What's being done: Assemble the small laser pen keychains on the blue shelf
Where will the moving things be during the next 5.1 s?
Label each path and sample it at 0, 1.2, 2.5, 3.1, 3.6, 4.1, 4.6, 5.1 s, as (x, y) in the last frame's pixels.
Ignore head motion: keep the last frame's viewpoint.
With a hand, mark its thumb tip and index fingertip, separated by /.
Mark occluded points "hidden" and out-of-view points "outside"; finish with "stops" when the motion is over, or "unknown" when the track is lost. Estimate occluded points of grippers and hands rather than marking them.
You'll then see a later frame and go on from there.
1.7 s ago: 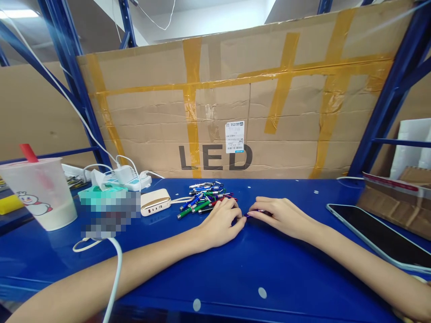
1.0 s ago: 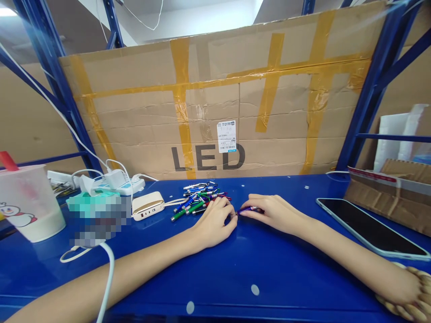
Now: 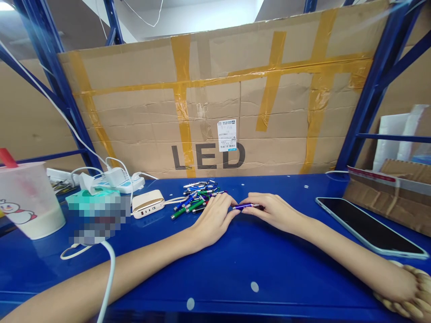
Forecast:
left hand: (239, 209)/(237, 210) (224, 191)/(231, 195) (227, 193)/(232, 198) stops
right hand: (242, 209)/(238, 208) (238, 211)/(247, 213) (239, 211)/(243, 213) stops

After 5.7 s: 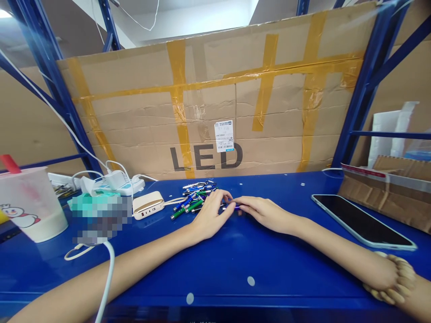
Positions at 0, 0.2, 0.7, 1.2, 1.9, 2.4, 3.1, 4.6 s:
purple laser pen: (236, 206) (232, 207) hidden hidden hidden hidden hidden (216, 211)
left hand: (233, 203)/(233, 201) (235, 210)/(233, 207) (219, 207)/(222, 203) (220, 205)/(222, 201) (222, 206)/(222, 201) (222, 204)/(226, 206) (219, 213)/(223, 214) (224, 209)/(220, 207)
right hand: (240, 206)/(229, 205) (240, 209)/(228, 208) (243, 205)/(235, 208) (248, 205)/(242, 206) (250, 205)/(242, 205) (242, 208)/(235, 202) (237, 217)/(235, 222) (234, 204)/(227, 208)

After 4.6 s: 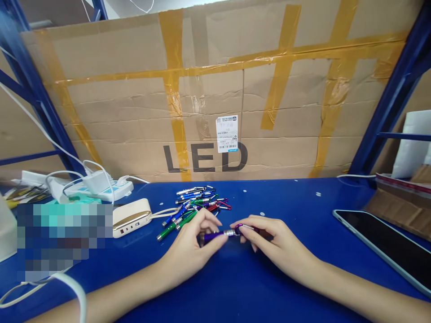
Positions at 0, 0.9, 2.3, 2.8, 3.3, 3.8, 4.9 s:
purple laser pen: (215, 236) (215, 238) (217, 242) (223, 244) (219, 238) (214, 232) (209, 232)
magenta carabiner clip with end cap: (241, 229) (235, 233) (229, 238) (234, 243) (237, 229) (239, 222) (228, 228)
left hand: (226, 234)/(220, 229) (227, 238)/(229, 231) (228, 239)/(229, 245) (230, 245)/(230, 252) (230, 241)/(231, 240) (227, 237)/(221, 236) (224, 231)/(216, 235)
right hand: (240, 228)/(230, 231) (240, 238)/(232, 232) (230, 250)/(218, 230) (231, 253)/(227, 253) (238, 234)/(228, 230) (238, 226)/(229, 221) (237, 236)/(217, 228)

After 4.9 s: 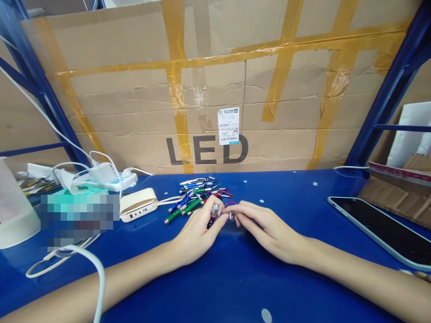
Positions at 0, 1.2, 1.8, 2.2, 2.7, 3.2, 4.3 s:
purple laser pen: (213, 214) (215, 214) (215, 214) (215, 213) (220, 223) (219, 217) (224, 223)
magenta carabiner clip with end cap: (231, 209) (230, 211) (230, 207) (230, 213) (235, 225) (234, 218) (240, 228)
left hand: (227, 212)/(220, 216) (227, 219)/(223, 219) (224, 213)/(220, 217) (224, 212)/(220, 218) (230, 223)/(225, 227) (228, 218)/(225, 223) (231, 224)/(229, 226)
right hand: (240, 216)/(221, 209) (237, 215)/(221, 206) (239, 210)/(224, 195) (236, 215)/(221, 201) (231, 235)/(219, 214) (233, 224)/(219, 207) (234, 232)/(233, 236)

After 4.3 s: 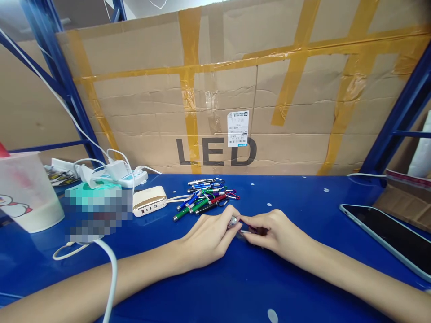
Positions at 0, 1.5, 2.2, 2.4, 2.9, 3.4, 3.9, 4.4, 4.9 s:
purple laser pen: (232, 223) (231, 222) (226, 215) (224, 213) (227, 217) (229, 220) (232, 222) (231, 223) (228, 217)
magenta carabiner clip with end cap: (248, 229) (243, 222) (244, 219) (243, 215) (243, 220) stops
left hand: (239, 224)/(237, 226) (241, 228)/(235, 229) (235, 216)/(232, 219) (233, 213)/(230, 218) (235, 217)/(234, 221) (234, 221)/(237, 225) (236, 222)/(238, 228) (236, 222)/(237, 227) (234, 217)/(234, 221)
right hand: (242, 232)/(240, 236) (248, 224)/(238, 221) (243, 225)/(233, 216) (242, 222)/(231, 212) (240, 228)/(246, 237) (242, 228)/(245, 237) (245, 226)/(248, 235) (246, 225)/(253, 235) (243, 227)/(244, 232)

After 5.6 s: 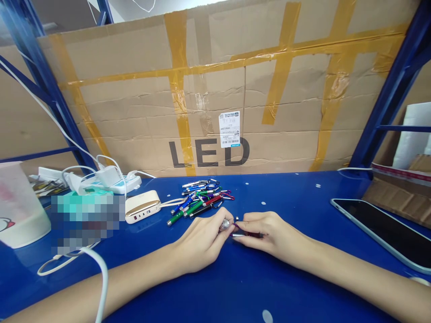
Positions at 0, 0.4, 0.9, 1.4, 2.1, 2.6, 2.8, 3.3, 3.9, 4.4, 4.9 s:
purple laser pen: (224, 224) (222, 222) (223, 222) (219, 218) (219, 220) (219, 219) (218, 217) (217, 216) (218, 220) (220, 221) (221, 223)
magenta carabiner clip with end cap: (239, 230) (238, 227) (237, 230) (233, 218) (235, 217) (236, 216) (234, 215) (233, 216) (234, 223) stops
left hand: (231, 225)/(230, 230) (228, 222)/(229, 226) (228, 224)/(228, 228) (226, 218)/(226, 223) (229, 220)/(228, 223) (228, 220)/(228, 223) (229, 220)/(228, 222) (227, 216)/(225, 220) (230, 221)/(226, 224) (229, 224)/(226, 226) (230, 225)/(226, 228)
right hand: (235, 238)/(239, 244) (234, 234)/(240, 243) (236, 237)/(240, 245) (235, 226)/(244, 241) (238, 223)/(237, 232) (238, 225)/(229, 222) (238, 224)/(228, 221) (239, 223)/(224, 211) (238, 233)/(238, 240) (236, 236)/(233, 234) (238, 231)/(241, 244)

